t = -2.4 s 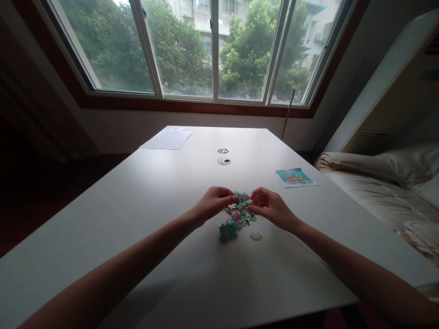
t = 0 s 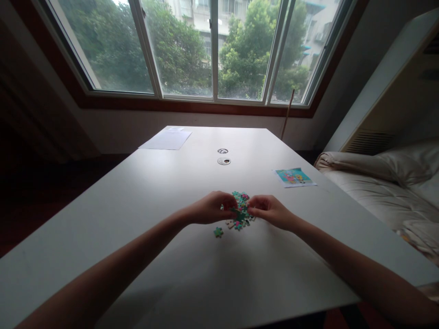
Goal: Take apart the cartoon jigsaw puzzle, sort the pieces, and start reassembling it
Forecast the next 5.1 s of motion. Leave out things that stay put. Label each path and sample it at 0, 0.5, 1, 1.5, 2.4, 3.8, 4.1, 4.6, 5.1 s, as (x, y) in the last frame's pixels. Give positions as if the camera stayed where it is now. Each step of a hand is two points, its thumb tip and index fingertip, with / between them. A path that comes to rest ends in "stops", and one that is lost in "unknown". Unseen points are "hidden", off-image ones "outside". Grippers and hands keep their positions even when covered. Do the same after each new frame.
green section of joined jigsaw pieces: (239, 211) (240, 207) (245, 206) (244, 203) (245, 203) (243, 206) (244, 211) (243, 206) (242, 205)
left hand: (238, 217)/(237, 215) (241, 210)/(238, 211) (244, 208)/(243, 205) (243, 206)/(242, 201) (243, 203)/(245, 196) (245, 207)/(244, 205) (244, 209)/(246, 209) (243, 207)/(243, 204) (243, 208)/(242, 205)
right hand: (248, 211)/(247, 212) (247, 209)/(247, 211) (250, 204)/(253, 207) (251, 205)/(255, 208) (251, 202)/(251, 204) (249, 209)/(250, 200) (249, 210)/(250, 204) (250, 210)/(248, 200) (247, 210)/(247, 203)

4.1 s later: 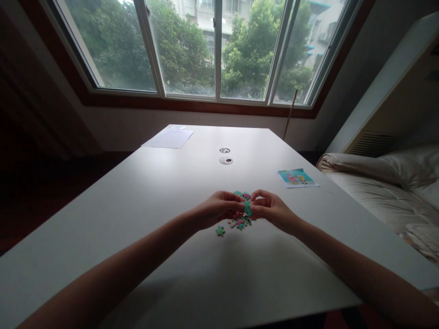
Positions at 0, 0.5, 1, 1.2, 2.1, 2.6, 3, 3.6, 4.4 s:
pile of colorful jigsaw pieces: (241, 218) (241, 218) (241, 218) (241, 218) (241, 218) (241, 218) (241, 218) (241, 218) (227, 208)
green section of joined jigsaw pieces: (248, 209) (246, 204) (245, 204) (247, 203) (247, 203) (247, 201) (245, 200) hidden hidden
left hand: (247, 208)/(248, 207) (246, 205)/(246, 203) (246, 207)/(245, 204) (247, 205)/(245, 204) (248, 203)/(242, 202) (246, 202)/(242, 199) (243, 200)/(240, 196) (225, 215)/(229, 199) (224, 220)/(220, 195)
right hand: (252, 209)/(253, 202) (253, 209)/(251, 199) (250, 209)/(250, 202) (251, 206)/(250, 201) (251, 203)/(250, 200) (252, 205)/(251, 198) (254, 205)/(252, 198) (261, 211)/(254, 191) (232, 230)/(222, 189)

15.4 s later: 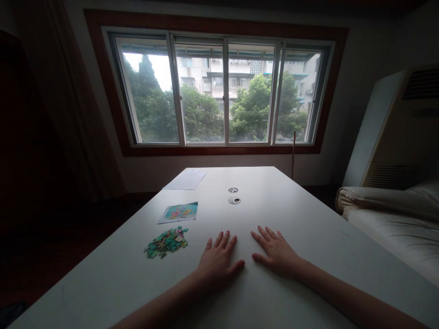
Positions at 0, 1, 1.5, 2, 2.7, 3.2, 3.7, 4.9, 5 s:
pile of colorful jigsaw pieces: (166, 242) (166, 242) (167, 243) (200, 250) (244, 263) (239, 266) stops
cartoon picture card: (178, 212) (178, 212) (178, 212) (178, 212) (178, 212) (181, 213) (206, 216) (216, 218) (216, 218)

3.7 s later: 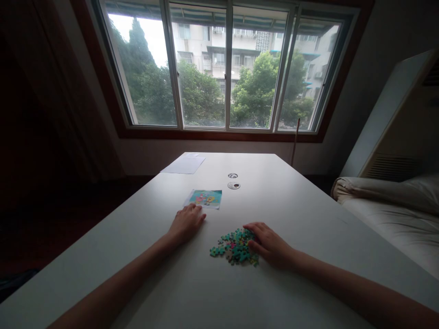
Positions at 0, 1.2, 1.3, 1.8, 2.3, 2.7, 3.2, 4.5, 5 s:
cartoon picture card: (204, 199) (214, 201) stops
single green jigsaw piece: hidden hidden hidden (256, 231) (254, 231) (258, 226) (256, 229) (239, 212) (240, 210)
left hand: (203, 214)/(201, 209) (209, 220)/(210, 211) (209, 220)/(210, 211) (209, 220)/(210, 211) (209, 221)/(214, 216) (211, 224)/(217, 225) (212, 224)/(217, 226) (237, 211)/(236, 215) (237, 210)/(236, 214)
right hand: (250, 243)/(243, 228) (248, 243)/(242, 232) (249, 242)/(242, 232) (261, 229)/(254, 229) (260, 233)/(251, 231) (260, 231)/(256, 225) (261, 231)/(257, 227) (244, 213)/(244, 211) (245, 213)/(244, 212)

